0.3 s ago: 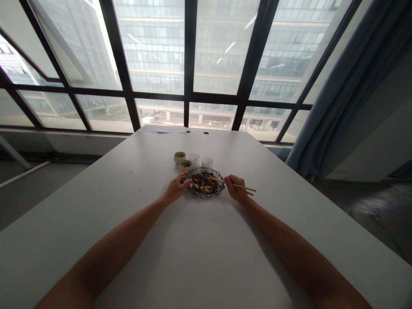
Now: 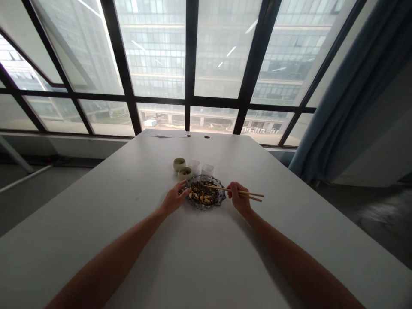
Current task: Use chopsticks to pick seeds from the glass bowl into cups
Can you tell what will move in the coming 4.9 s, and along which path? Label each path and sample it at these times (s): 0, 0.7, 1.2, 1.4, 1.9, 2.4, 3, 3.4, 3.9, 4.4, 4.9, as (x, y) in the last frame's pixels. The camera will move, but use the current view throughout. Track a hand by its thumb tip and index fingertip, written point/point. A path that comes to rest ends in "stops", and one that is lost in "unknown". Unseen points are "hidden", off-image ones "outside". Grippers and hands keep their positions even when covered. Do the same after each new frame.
pair of wooden chopsticks: (234, 191) (232, 184) (224, 180) (228, 176) (226, 180) (226, 181) (224, 181) (228, 181) (228, 181) stops
left hand: (189, 190)/(187, 181) (191, 186)/(189, 187) (189, 185)/(185, 191) (189, 185)/(183, 190) (189, 188)/(183, 191) (188, 184)/(185, 188) (187, 181)/(183, 189) (177, 172)/(178, 167) (180, 170)/(180, 167) (178, 173)/(180, 171) (183, 163)/(185, 161)
right hand: (233, 183)/(229, 192) (222, 178)/(225, 189) (216, 174)/(221, 185) (222, 169)/(223, 180) (227, 172)/(227, 180) (228, 172)/(226, 181) (228, 172)/(226, 181) (230, 172)/(226, 181) (231, 173)/(228, 181) (234, 171)/(230, 179) (234, 171)/(231, 180)

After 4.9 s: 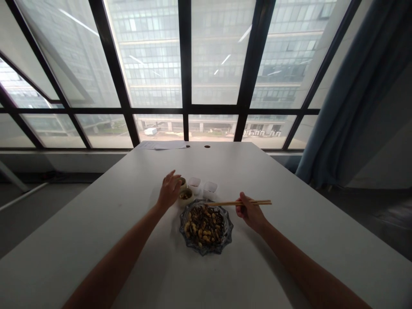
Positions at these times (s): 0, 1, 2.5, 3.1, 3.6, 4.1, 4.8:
pair of wooden chopsticks: (239, 203) (254, 198) (248, 216) (243, 207) (241, 206) (241, 207) (234, 197)
left hand: (181, 183)/(183, 179) (206, 195)/(207, 197) (187, 207)/(176, 217) (186, 208)/(176, 218) (183, 205)/(178, 213) (181, 207)/(182, 196) (182, 207)/(181, 202)
right hand: (242, 193)/(238, 202) (257, 188)/(250, 196) (235, 208)/(236, 218) (240, 196)/(238, 207) (240, 195)/(239, 204) (241, 197)/(236, 206) (231, 187)/(227, 196)

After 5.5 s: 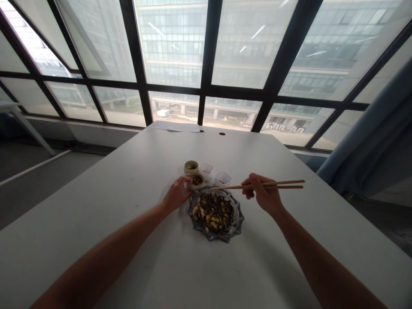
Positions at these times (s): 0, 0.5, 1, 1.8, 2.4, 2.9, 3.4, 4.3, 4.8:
pair of wooden chopsticks: (256, 185) (249, 202) (247, 207) (249, 198) (248, 197) (247, 197) (255, 194) (254, 205) (259, 202)
right hand: (251, 173)/(242, 186) (238, 194)/(237, 206) (235, 199)/(234, 211) (248, 187)/(243, 195) (248, 187)/(242, 196) (249, 187)/(242, 195) (257, 184)/(247, 191) (243, 198)/(241, 203) (249, 194)/(245, 197)

